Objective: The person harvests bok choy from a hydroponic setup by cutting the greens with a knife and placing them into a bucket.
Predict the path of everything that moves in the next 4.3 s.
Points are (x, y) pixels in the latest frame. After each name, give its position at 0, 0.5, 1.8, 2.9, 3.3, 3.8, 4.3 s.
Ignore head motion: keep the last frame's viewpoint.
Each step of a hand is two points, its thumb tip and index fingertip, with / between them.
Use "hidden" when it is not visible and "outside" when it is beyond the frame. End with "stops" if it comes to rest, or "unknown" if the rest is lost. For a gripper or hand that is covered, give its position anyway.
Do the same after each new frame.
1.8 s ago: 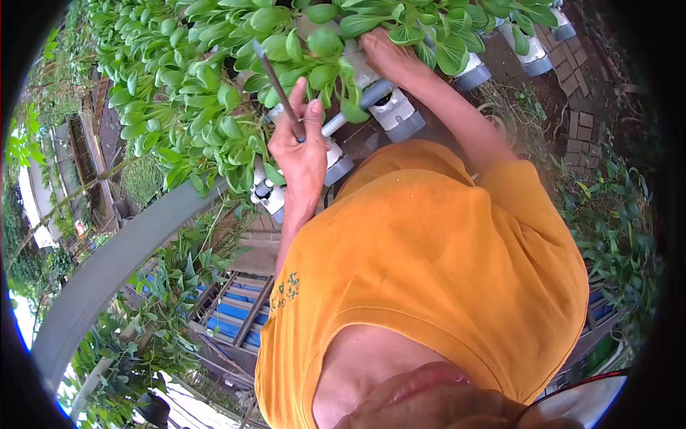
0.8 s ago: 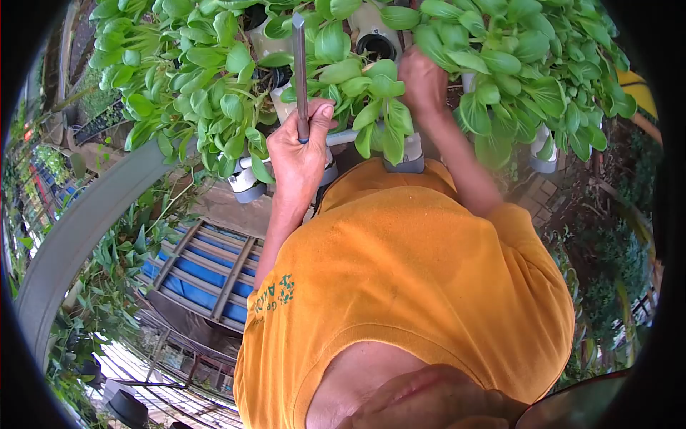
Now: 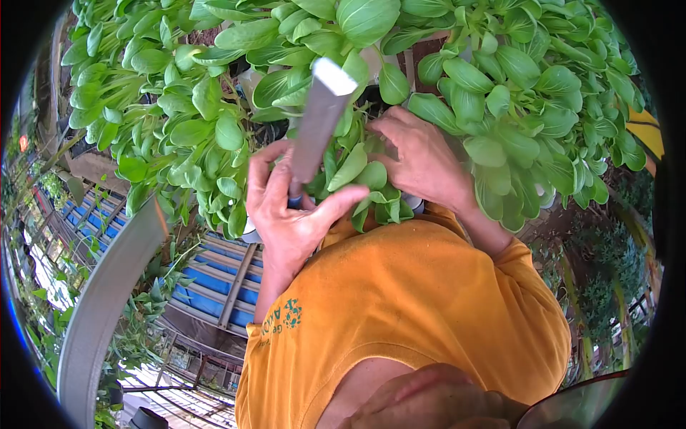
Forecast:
knife with blue handle: (308, 161) (302, 149) (272, 186) (334, 160) (338, 120) (371, 67) (395, 33)
left hand: (358, 185)/(310, 152) (316, 165)/(305, 157) (309, 203)/(282, 177) (372, 114)/(374, 125) (384, 80)/(386, 89) (384, 57)/(404, 38) (411, 21)/(412, 32)
right hand: (375, 153)/(375, 125) (367, 129)/(375, 121) (421, 140)/(419, 130) (379, 199)/(358, 185) (399, 156)/(365, 132) (381, 146)/(379, 137) (373, 178)/(359, 170)

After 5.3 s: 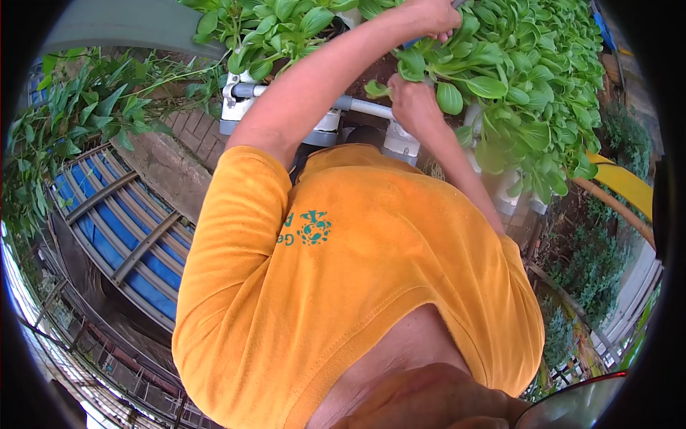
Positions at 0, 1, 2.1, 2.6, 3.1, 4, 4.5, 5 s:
knife with blue handle: (429, 29) (275, 1) (218, 56) (216, 60) (209, 71) (211, 79) (247, 17) (268, 43)
left hand: (451, 18)/(450, 27) (293, 12)/(282, 1) (236, 61)/(230, 50) (234, 66)/(228, 55) (229, 75)/(221, 65) (233, 83)/(222, 72) (274, 18)/(261, 1) (294, 48)/(287, 39)
right hand: (403, 98)/(396, 89) (351, 53)/(356, 44) outside outside outside outside (356, 54)/(362, 53) (318, 1)/outside

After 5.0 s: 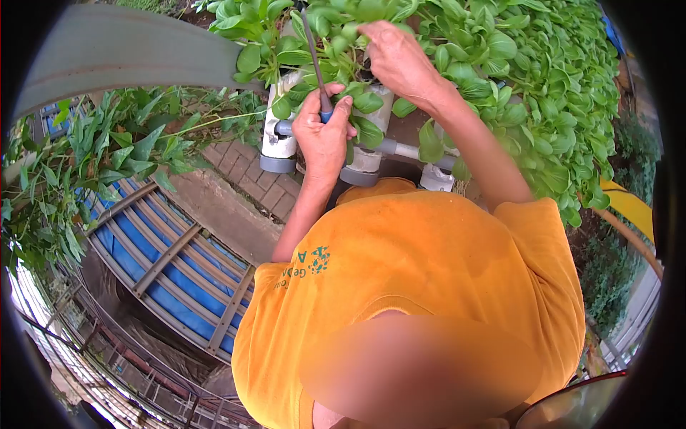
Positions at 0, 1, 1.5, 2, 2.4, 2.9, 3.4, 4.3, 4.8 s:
knife with blue handle: (323, 91) (326, 97) (317, 94) (306, 90) (308, 72) (337, 84) (295, 106) (343, 134) (367, 94)
left hand: (351, 100)/(342, 89) (351, 107)/(348, 100) (344, 103)/(340, 96) (332, 87)/(327, 80) (338, 76)/(320, 51) (363, 96)/(350, 75) (319, 116)/(306, 96) (336, 145)/(334, 130) (363, 112)/(367, 100)
right hand: (372, 47)/(361, 33) (333, 70)/(338, 65) (356, 56)/(360, 54) (380, 87)/(379, 83) (400, 137)/(397, 130) (390, 77)/(386, 74) (389, 81)/(391, 81) (376, 47)/(366, 50) (426, 41)/(395, 45)

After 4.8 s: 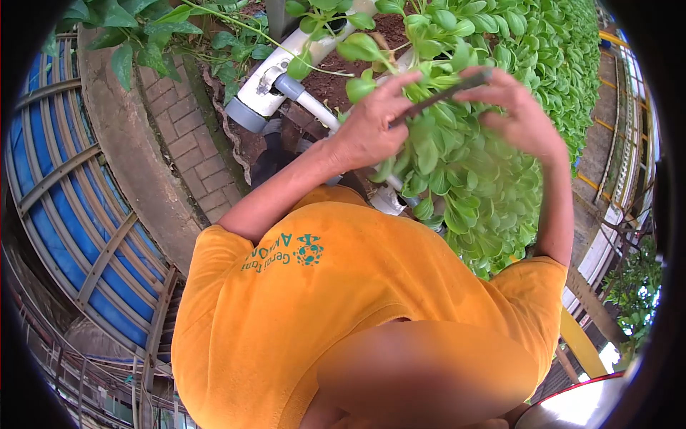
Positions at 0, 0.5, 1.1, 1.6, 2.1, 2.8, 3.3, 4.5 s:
knife with blue handle: (413, 112) (433, 136) (425, 134) (425, 135) (426, 137) stops
left hand: (398, 123)/(408, 115) (410, 143)/(421, 141) (403, 144)/(413, 140) stops
right hand: (492, 111)/(467, 94) (400, 62)/(397, 62) (394, 72)/(387, 71) (391, 74)/(389, 79) (389, 54)/(383, 50) (366, 63)/(372, 66) (383, 90)/(376, 80) (368, 76)/(364, 76)

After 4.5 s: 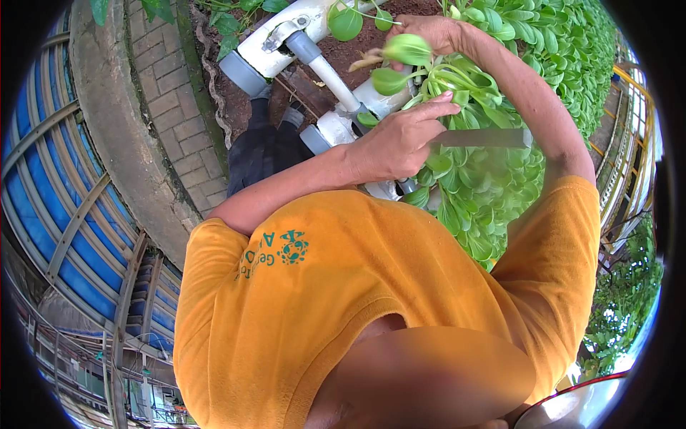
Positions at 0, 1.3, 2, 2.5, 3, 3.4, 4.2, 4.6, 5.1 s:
bunch of wilted bok choy leaves: hidden hidden hidden hidden hidden hidden (388, 43) (411, 54) (395, 53)
right hand: (391, 53)/(386, 52) (407, 72)/(402, 59) (380, 55)/(374, 51) (361, 55)/(358, 53) (418, 37)/(414, 35) (416, 40)/(422, 32) (412, 34)/(411, 32) (444, 41)/(443, 42) (413, 48)/(409, 47)

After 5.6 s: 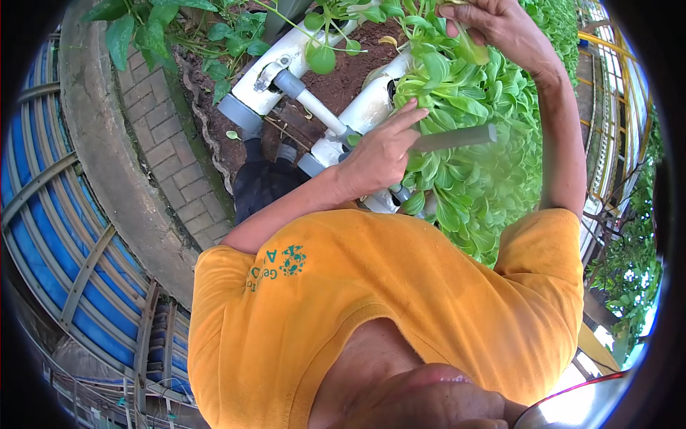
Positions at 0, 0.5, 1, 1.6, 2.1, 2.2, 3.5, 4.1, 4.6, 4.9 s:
knife with blue handle: (431, 143) (428, 148) (429, 154) (411, 145) (376, 126) (412, 133) (484, 238) (485, 260) (483, 234) (489, 236)
bunch of wilted bok choy leaves: (467, 45) (376, 65) (373, 71) (400, 28) (507, 275) (487, 291) (327, 238) (329, 258) stops
left hand: (401, 146)/(417, 140) (402, 151)/(415, 146) (401, 156)/(413, 151) (395, 153)/(410, 145) (389, 133)/(397, 109) (415, 144)/(425, 122) (474, 229)/(477, 218) (477, 252)/(485, 244) (471, 243)/(477, 231) (478, 243)/(485, 234)
right hand: (451, 14)/(446, 23) (403, 70)/(403, 57) (393, 64)/(401, 60) (411, 52)/(413, 48) (537, 276)/(533, 277) (518, 286)/(515, 287) (323, 244)/(321, 242) (318, 253)/(313, 253) (407, 280)/(399, 276) (463, 286)/(467, 279)

